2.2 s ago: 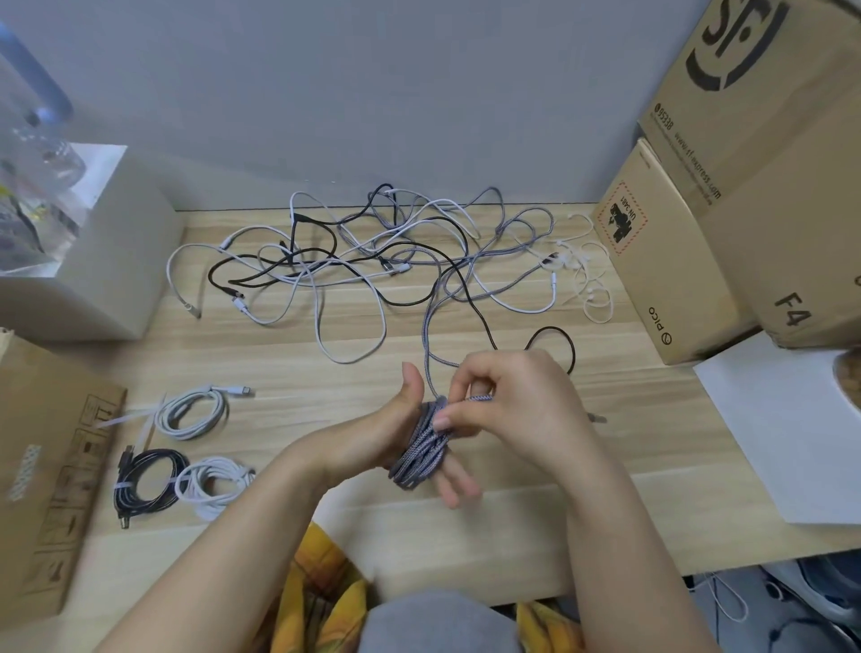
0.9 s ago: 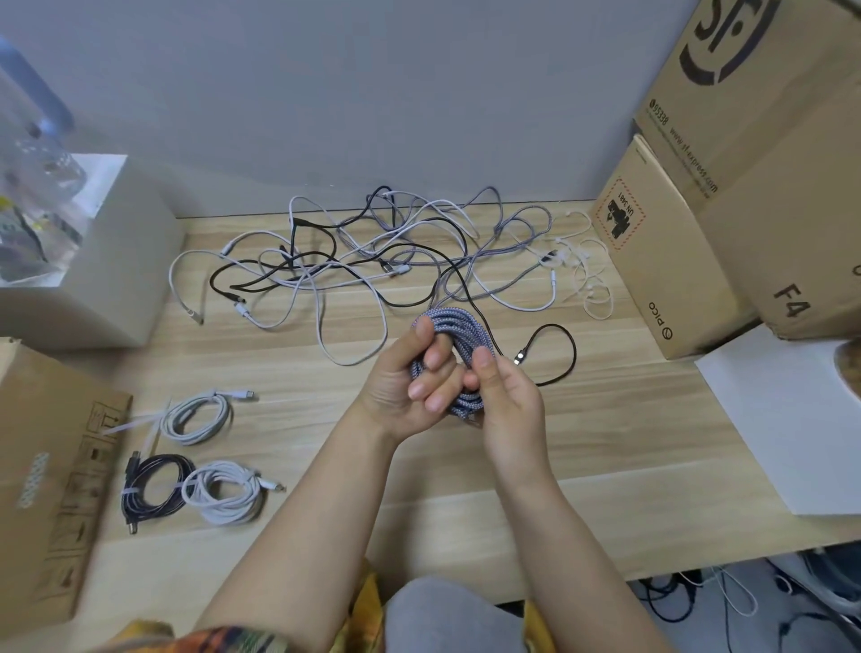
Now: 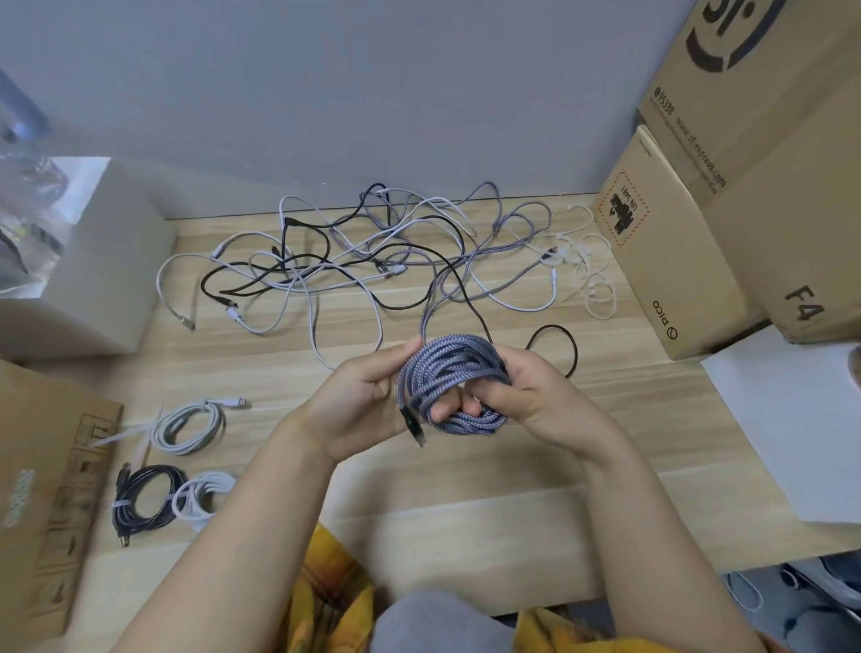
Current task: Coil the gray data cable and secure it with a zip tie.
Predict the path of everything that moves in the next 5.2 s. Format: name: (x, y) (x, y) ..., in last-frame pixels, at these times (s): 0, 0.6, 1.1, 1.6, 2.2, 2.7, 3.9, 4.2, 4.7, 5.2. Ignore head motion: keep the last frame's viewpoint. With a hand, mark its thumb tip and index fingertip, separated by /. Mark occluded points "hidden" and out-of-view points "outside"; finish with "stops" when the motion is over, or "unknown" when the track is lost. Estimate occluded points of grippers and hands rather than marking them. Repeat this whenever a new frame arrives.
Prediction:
gray braided data cable: (453, 366) (472, 321) (453, 298) (443, 311) (405, 336) (402, 335) (461, 354) (455, 339) (458, 347) (461, 346)
white zip tie: hidden hidden hidden (584, 238) (445, 342) (427, 392) (455, 486) (448, 493) (457, 477) (453, 473)
left hand: (439, 336)/(474, 387) (500, 314)/(495, 330) (450, 283)/(452, 302) (435, 298)/(430, 319) (419, 322)/(420, 350) (422, 329)/(421, 343) (492, 385)/(439, 376) (484, 368)/(442, 357) (487, 383)/(467, 320) (493, 387)/(474, 307)
right hand: (456, 378)/(449, 389) (487, 343)/(467, 324) (559, 283)/(574, 272) (597, 252)/(596, 236) (439, 349)/(452, 387) (426, 362)/(423, 381) (463, 383)/(465, 379) (457, 365)/(480, 400) (460, 373)/(482, 391) (451, 382)/(457, 384)

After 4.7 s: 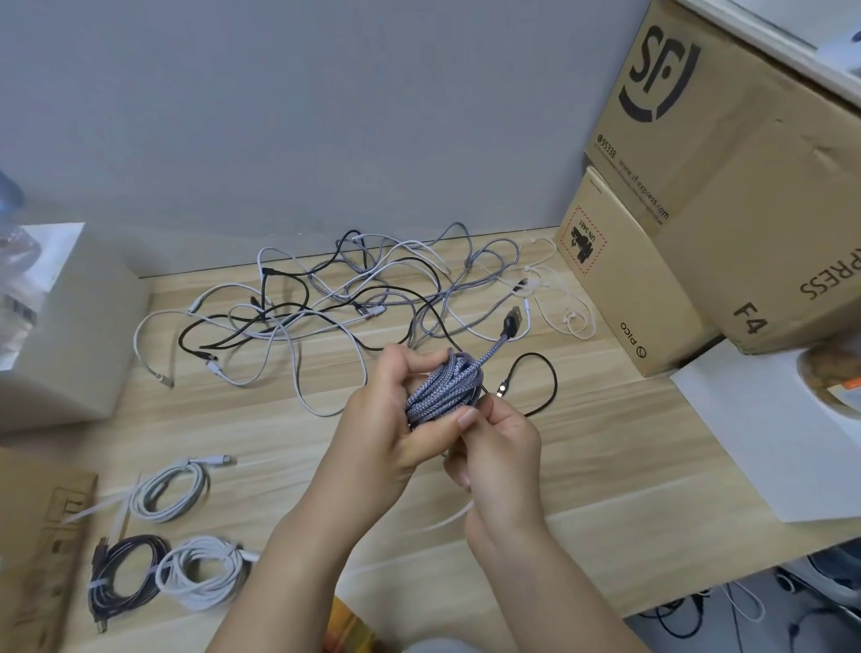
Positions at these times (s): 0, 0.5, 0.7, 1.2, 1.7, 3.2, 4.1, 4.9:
gray braided data cable: (445, 388) (448, 387) (437, 387) (412, 378) (418, 396) (394, 377) (417, 392) (431, 396)
white zip tie: (455, 516) (451, 511) (447, 528) (455, 473) (425, 465) (431, 389) (417, 394) (420, 388)
left hand: (476, 420)/(452, 361) (482, 424)/(457, 349) (469, 415)/(451, 333) (450, 389)/(431, 339) (460, 411)/(452, 395) (422, 373)/(416, 322) (435, 404)/(432, 330) (441, 412)/(450, 336)
right hand: (449, 412)/(471, 426) (442, 421)/(447, 423) (434, 415)/(425, 427) (411, 412)/(392, 399) (436, 362)/(422, 352) (451, 375)/(436, 398) (438, 404)/(429, 401) (414, 392)/(433, 423)

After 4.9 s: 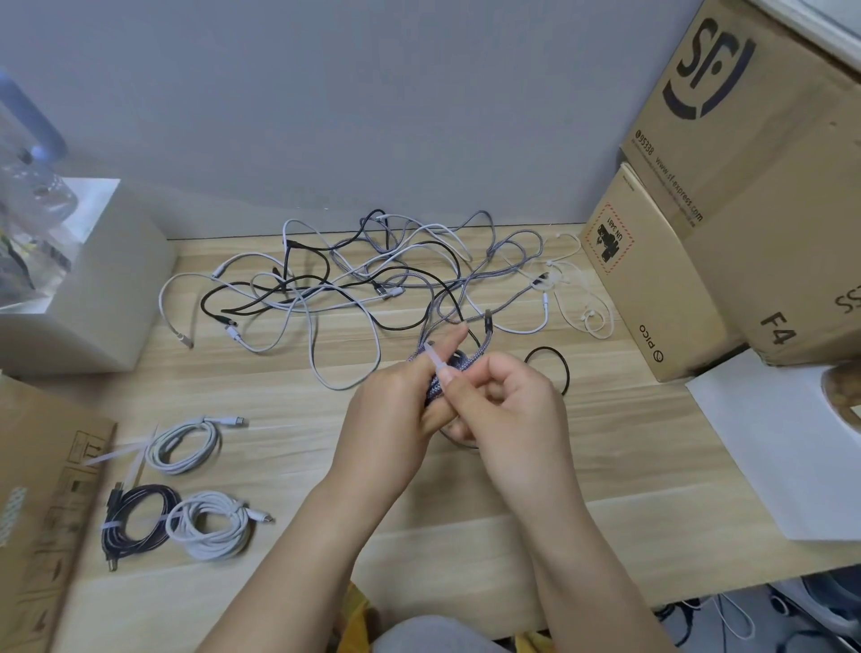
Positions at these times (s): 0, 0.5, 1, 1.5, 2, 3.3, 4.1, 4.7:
gray braided data cable: (448, 373) (450, 405) (409, 382) (427, 395) (418, 407) (415, 387) (470, 441) (492, 426)
white zip tie: (439, 364) (477, 427) (427, 389) (443, 398) (433, 406) (428, 386) (467, 403) (467, 380)
left hand: (456, 390)/(471, 316) (456, 423)/(480, 407) (417, 395)/(433, 336) (451, 394)/(455, 344) (433, 422)/(445, 407) (453, 414)/(434, 372) (481, 377)/(488, 427) (498, 380)/(520, 399)
right hand: (433, 365)/(449, 397) (453, 360)/(459, 366) (473, 355)/(476, 387) (441, 401)/(450, 425) (431, 398)/(441, 430) (443, 374)/(463, 417) (459, 369)/(489, 427) (472, 364)/(517, 410)

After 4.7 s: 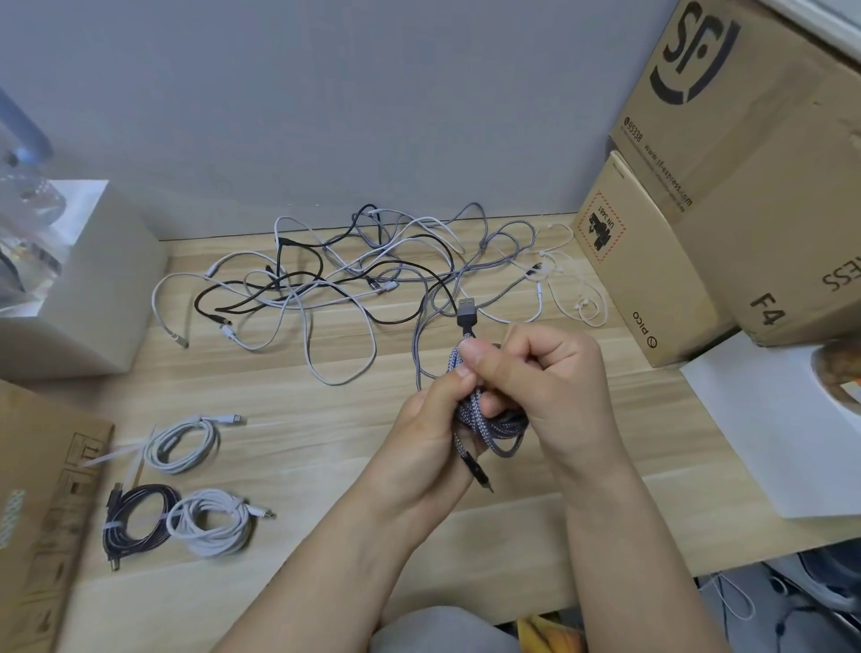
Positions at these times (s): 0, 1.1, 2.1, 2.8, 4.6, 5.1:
gray braided data cable: (484, 411) (456, 376) (472, 362) (434, 372) (417, 424) (393, 417)
white zip tie: (459, 366) (503, 414) (516, 362) (521, 319) (410, 425) (404, 434)
left hand: (490, 366)/(512, 383) (497, 391)/(474, 418) (484, 350)/(502, 397) (439, 368)/(471, 376) (447, 460)/(441, 454) (445, 450)/(428, 451)
right hand: (462, 350)/(508, 394) (515, 299)/(522, 314) (520, 338)/(572, 320) (586, 282)/(533, 295) (415, 401)/(409, 403) (409, 381)/(406, 404)

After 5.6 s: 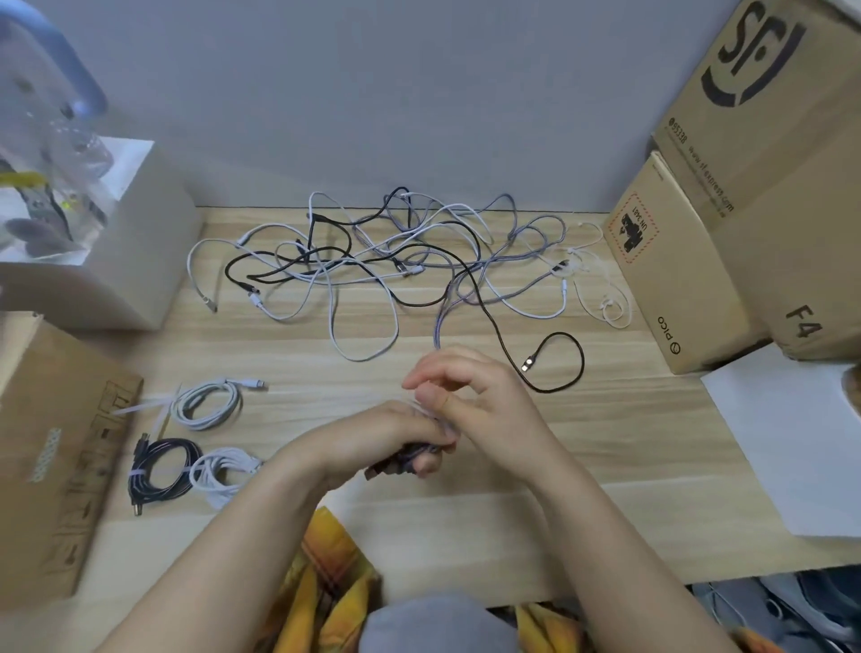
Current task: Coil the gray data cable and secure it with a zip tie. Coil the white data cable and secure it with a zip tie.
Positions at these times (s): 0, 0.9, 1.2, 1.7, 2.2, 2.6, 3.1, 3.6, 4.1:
gray braided data cable: (408, 456) (291, 415) (277, 411) (266, 408) stops
white zip tie: (428, 413) (318, 386) (299, 386) hidden hidden hidden (290, 383) stops
white data cable: (362, 359) (362, 359) (362, 359) (363, 373) (380, 378) (448, 366) (472, 378) (466, 387) (472, 364)
left hand: (438, 454)/(437, 457) (303, 395)/(297, 377) (285, 384)/(276, 380) (349, 374)/(352, 368) (367, 291)/(406, 306) (338, 315)/(334, 314) (476, 381)/(482, 417) (409, 347)/(417, 307) (432, 299)/(437, 301)
right hand: (413, 385)/(400, 381) (311, 400)/(314, 387) (294, 389)/(299, 386) (380, 384)/(367, 354) (387, 359)/(400, 375) (534, 337)/(587, 366) (476, 316)/(448, 354) (470, 358)/(452, 353) (478, 356)/(463, 358)

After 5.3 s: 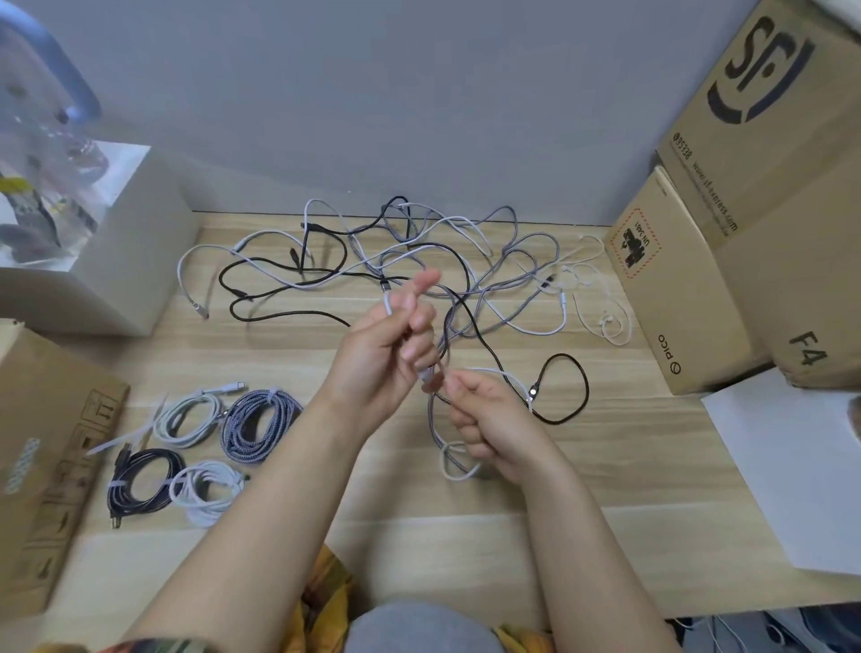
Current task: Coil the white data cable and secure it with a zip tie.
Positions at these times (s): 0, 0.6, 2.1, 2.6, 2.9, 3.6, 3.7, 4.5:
white data cable: (444, 377) (455, 400) (438, 395) (420, 353) (428, 402) (447, 370) (428, 349) (434, 423)
left hand: (422, 296)/(445, 276) (455, 381)/(454, 414) (456, 355)/(510, 427) (382, 279)/(410, 260) (427, 314)/(430, 289) (442, 303)/(519, 312) unknown
right hand: (444, 375)/(429, 389) (433, 406)/(446, 411) (464, 361)/(466, 357) (432, 391)/(420, 393) (447, 410)/(442, 417) (464, 375)/(451, 371) (458, 387)/(445, 391) (432, 424)/(455, 419)

